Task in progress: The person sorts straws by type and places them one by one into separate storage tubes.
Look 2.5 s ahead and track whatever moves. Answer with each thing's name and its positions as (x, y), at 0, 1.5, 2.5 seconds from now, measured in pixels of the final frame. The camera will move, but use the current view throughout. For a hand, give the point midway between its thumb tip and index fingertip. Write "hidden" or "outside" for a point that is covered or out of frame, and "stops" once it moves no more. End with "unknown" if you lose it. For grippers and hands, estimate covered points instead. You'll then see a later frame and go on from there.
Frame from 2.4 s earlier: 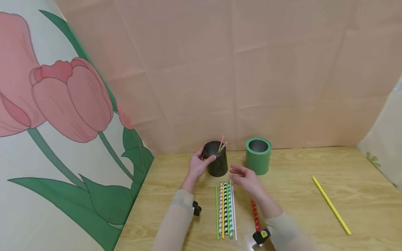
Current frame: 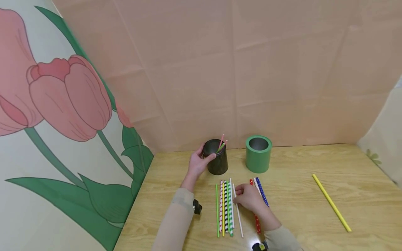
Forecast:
right hand: (242, 197) (245, 196) (242, 187)

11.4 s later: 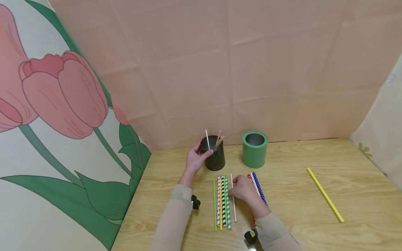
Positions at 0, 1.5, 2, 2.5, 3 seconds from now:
white straw: (234, 197) (233, 184) (235, 177) (238, 170) (238, 144)
right hand: (239, 189) (239, 173) (242, 165) (247, 159) (248, 137)

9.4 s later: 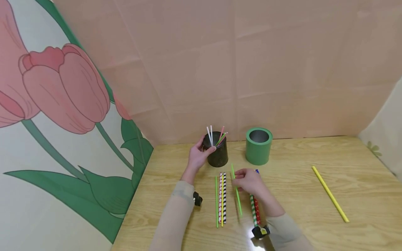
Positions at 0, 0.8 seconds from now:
green straw: (237, 190) (234, 169)
right hand: (241, 179) (242, 158)

